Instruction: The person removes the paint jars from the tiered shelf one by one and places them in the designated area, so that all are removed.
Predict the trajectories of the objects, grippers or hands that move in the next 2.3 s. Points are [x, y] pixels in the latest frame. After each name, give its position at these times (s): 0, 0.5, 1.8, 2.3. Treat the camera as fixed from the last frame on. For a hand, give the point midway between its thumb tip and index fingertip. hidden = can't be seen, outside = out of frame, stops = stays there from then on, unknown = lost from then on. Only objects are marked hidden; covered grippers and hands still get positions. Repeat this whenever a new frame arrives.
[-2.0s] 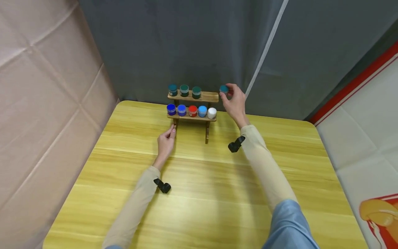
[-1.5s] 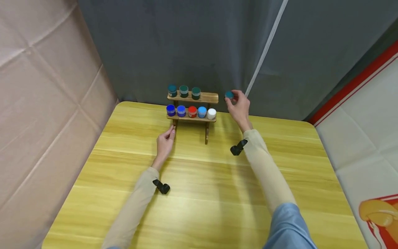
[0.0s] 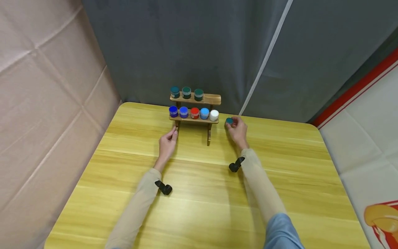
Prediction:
right hand: [230, 121] [229, 123] [230, 91] [219, 82]

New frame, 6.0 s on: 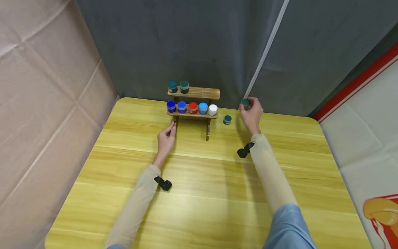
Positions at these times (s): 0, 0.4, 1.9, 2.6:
dark green paint jar: [245, 104] [242, 111] [236, 122] [236, 122]
right hand: [245, 100] [243, 109] [240, 107] [229, 86]

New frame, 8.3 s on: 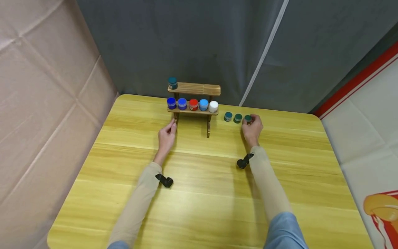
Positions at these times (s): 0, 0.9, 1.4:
right hand: [249, 117] [245, 93] [233, 77]

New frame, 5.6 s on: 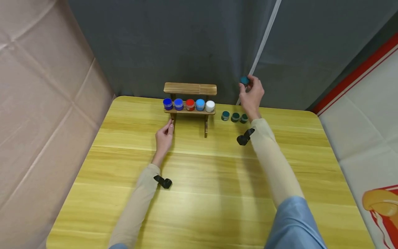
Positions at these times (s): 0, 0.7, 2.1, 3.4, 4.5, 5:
teal paint jar: [244, 82] [259, 100] [253, 120] hidden [252, 120] [252, 120]
right hand: [245, 78] [259, 96] [256, 118] [242, 106] [211, 105] [212, 102]

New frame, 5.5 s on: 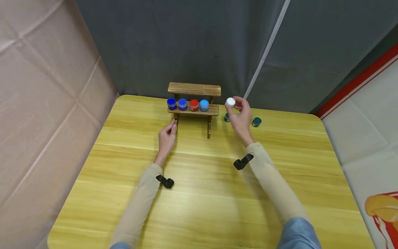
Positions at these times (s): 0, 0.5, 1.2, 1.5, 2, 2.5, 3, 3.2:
white paint jar: [230, 103] [235, 110] [231, 120] [231, 122] [229, 125] stops
right hand: [230, 101] [235, 108] [233, 118] [231, 121] [230, 124] [231, 119] [230, 108] [226, 105]

